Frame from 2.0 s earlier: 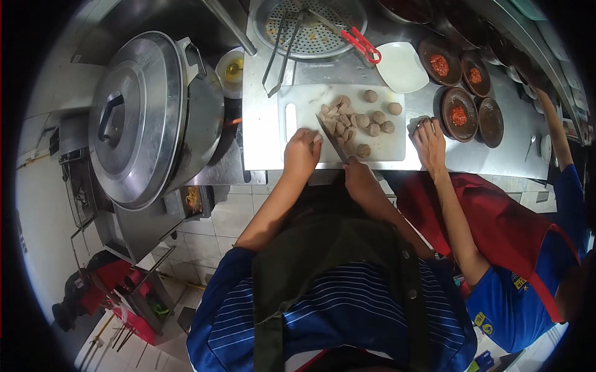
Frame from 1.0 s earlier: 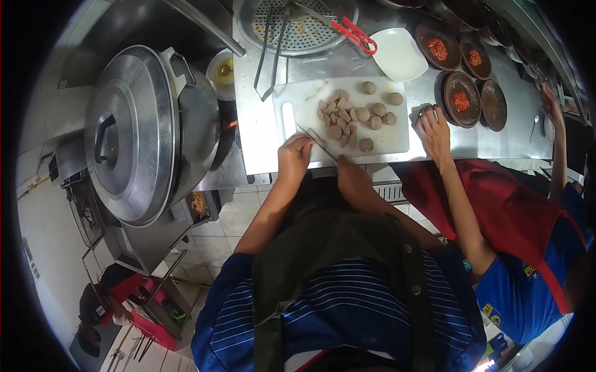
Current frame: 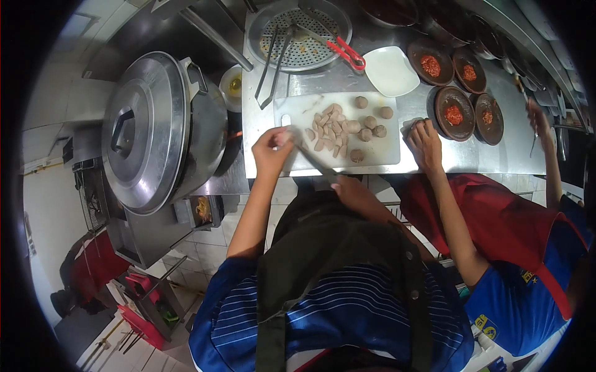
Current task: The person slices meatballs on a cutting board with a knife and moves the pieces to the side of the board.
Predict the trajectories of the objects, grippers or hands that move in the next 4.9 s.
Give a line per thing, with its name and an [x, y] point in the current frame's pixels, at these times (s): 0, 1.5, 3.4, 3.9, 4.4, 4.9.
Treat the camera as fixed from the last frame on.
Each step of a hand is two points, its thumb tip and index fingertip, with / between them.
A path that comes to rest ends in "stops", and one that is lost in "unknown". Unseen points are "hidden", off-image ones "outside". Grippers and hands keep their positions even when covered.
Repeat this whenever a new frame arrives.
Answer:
kitchen knife: [319, 166] [323, 163] [319, 155] [337, 163] [333, 147] [330, 151]
brown meatball: [292, 134] [302, 157] hidden hidden hidden hidden
brown meatball: [357, 155] [357, 155] [306, 147] [314, 148] [299, 141] [297, 145]
left hand: [294, 140]/[290, 131] [304, 157]/[303, 153] [304, 153]/[301, 149] [313, 153]/[308, 147] [306, 159]/[302, 151] [304, 156]/[300, 151]
right hand: [338, 185]/[342, 185] [330, 177]/[334, 181] [424, 133]/[422, 125] [419, 137]/[412, 130] [411, 135]/[409, 129] [410, 141]/[405, 135]

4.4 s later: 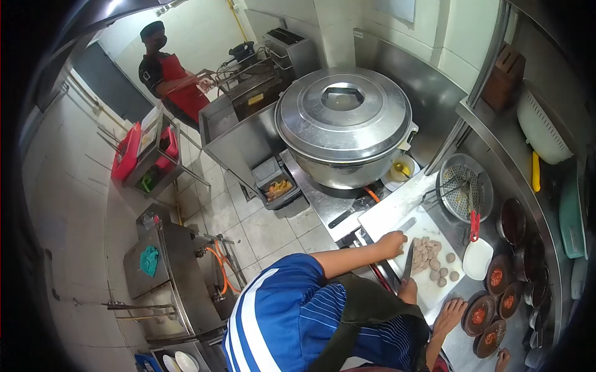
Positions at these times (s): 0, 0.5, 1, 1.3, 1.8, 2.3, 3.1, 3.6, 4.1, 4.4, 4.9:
kitchen knife: [408, 264] [409, 264] [408, 264] [408, 264] [406, 263] [403, 267] [407, 255] [400, 258] [406, 257] [400, 273] [428, 288]
right hand: [451, 302]/[453, 298] [450, 303]/[451, 297] [453, 304]/[453, 301] [454, 297]/[455, 293] [450, 302]/[452, 298] [453, 304]/[456, 300] [405, 269]/[404, 271] [400, 275]/[398, 276] [401, 273]/[401, 273] [398, 286]/[396, 291] [421, 301]/[421, 308]

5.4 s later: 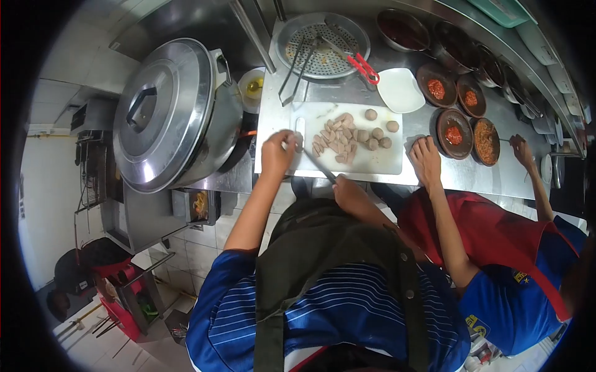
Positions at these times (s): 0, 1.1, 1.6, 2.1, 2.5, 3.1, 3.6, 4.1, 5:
kitchen knife: [322, 169] [340, 171] [332, 162] [332, 160] [336, 166] [341, 171] [400, 165] [349, 176] [334, 168]
brown meatball: [362, 136] [362, 136] [362, 136] [362, 136] [362, 136] [362, 136] [362, 136] [309, 111] [313, 156]
left hand: [295, 140]/[292, 134] [321, 159]/[321, 157] [320, 159]/[320, 156] [319, 158]/[320, 155] [318, 158]/[317, 156] [317, 155]/[316, 152] [355, 146]/[358, 131] [323, 120]/[315, 105] [315, 156]/[311, 151]
right hand: [360, 178]/[364, 180] [356, 189]/[358, 187] [351, 178]/[352, 176] [348, 175]/[348, 177] [353, 180]/[353, 180] [348, 180]/[353, 185] [398, 186]/[396, 195] [368, 193]/[370, 197] [346, 186]/[347, 185]

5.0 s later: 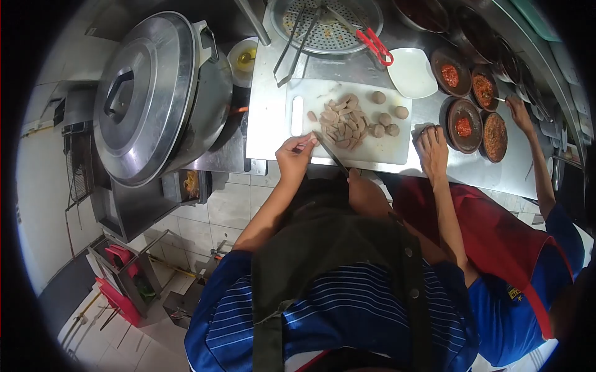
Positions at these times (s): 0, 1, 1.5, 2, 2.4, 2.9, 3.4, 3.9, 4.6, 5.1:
kitchen knife: [335, 157] [336, 154] [336, 148] [327, 150] [342, 172] [375, 159] [335, 151] [329, 155] [323, 148] [384, 171]
brown meatball: [312, 139] [315, 137] [317, 139] [315, 138] [311, 133] [323, 129] [313, 143] [314, 141] [311, 141] hidden
left hand: [314, 142]/[310, 136] [318, 139]/[318, 134] [317, 140]/[315, 136] [316, 141]/[315, 138] [313, 139]/[310, 130] [324, 137]/[325, 123] [313, 147]/[311, 139] [310, 148]/[313, 142] [309, 148]/[311, 144] [344, 125]/[348, 113]
right hand: [348, 178]/[349, 176] [351, 179]/[352, 176] [347, 168]/[348, 165] [343, 175]/[345, 170] [356, 188]/[355, 190] [387, 181]/[388, 179] [348, 172]/[350, 170] [347, 177]/[348, 173] [338, 167]/[339, 161] [388, 194]/[387, 197]

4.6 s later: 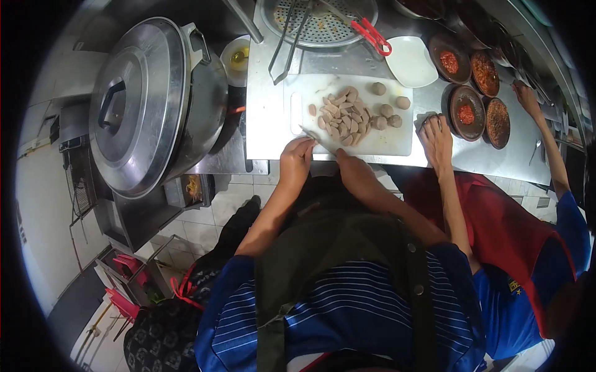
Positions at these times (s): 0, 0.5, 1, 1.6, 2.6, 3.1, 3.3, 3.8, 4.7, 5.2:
kitchen knife: [325, 144] [389, 164] [346, 164] [332, 141] [325, 148] [337, 147] [337, 152] [333, 152] [344, 163] [329, 153]
brown meatball: [378, 88] [378, 88] [329, 92] [311, 135] [311, 137] [313, 136] [315, 140] [312, 140] [312, 132] [309, 135]
left hand: [311, 145]/[312, 141] [345, 120]/[348, 107] [339, 102]/[333, 85] [314, 137]/[305, 131] [313, 137]/[308, 132] [317, 136]/[309, 130] [314, 143]/[313, 135] [313, 143]/[315, 139] [309, 139]/[308, 134] [306, 138]/[306, 135]
right hand: [342, 163]/[342, 156] [394, 188]/[393, 191] [364, 182]/[367, 182] [347, 161]/[349, 162] [337, 168]/[339, 163] [346, 166]/[350, 164] [350, 172]/[352, 169] [349, 175]/[352, 173] [356, 181]/[357, 178] [349, 174]/[351, 171]

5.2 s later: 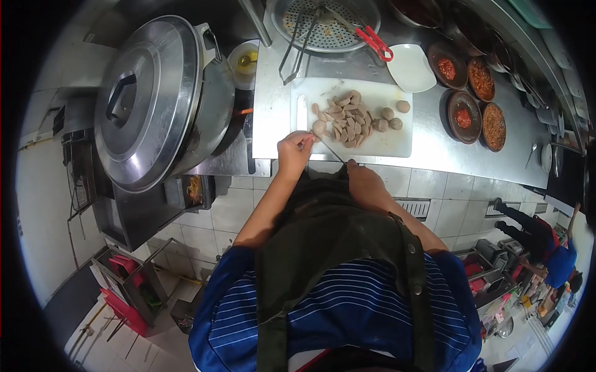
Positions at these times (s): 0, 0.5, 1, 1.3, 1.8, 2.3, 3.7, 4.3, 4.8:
kitchen knife: [333, 153] [342, 160] [336, 169] [340, 147] [334, 156] [329, 151] [372, 163] [334, 137] [334, 155]
brown meatball: [314, 136] [316, 138] [325, 123] [314, 137] [312, 138] [314, 139] hidden hidden hidden
brown meatball: [380, 125] [380, 125] [380, 125] [380, 125] [380, 125] [380, 125] [333, 108] [318, 137] [316, 136]
left hand: [312, 138]/[311, 135] [312, 137]/[313, 133] [328, 130]/[324, 115] [317, 141]/[310, 130] [314, 138]/[312, 135] [309, 141]/[309, 137] [345, 120]/[338, 102] [323, 141]/[322, 131] [319, 139]/[316, 138]
right hand: [353, 172]/[354, 170] [353, 174]/[353, 173] [352, 187]/[354, 184] [349, 165]/[351, 165] [351, 176]/[350, 172] [345, 169]/[345, 166] [384, 181]/[385, 183] [346, 154]/[349, 154] [349, 177]/[349, 177]

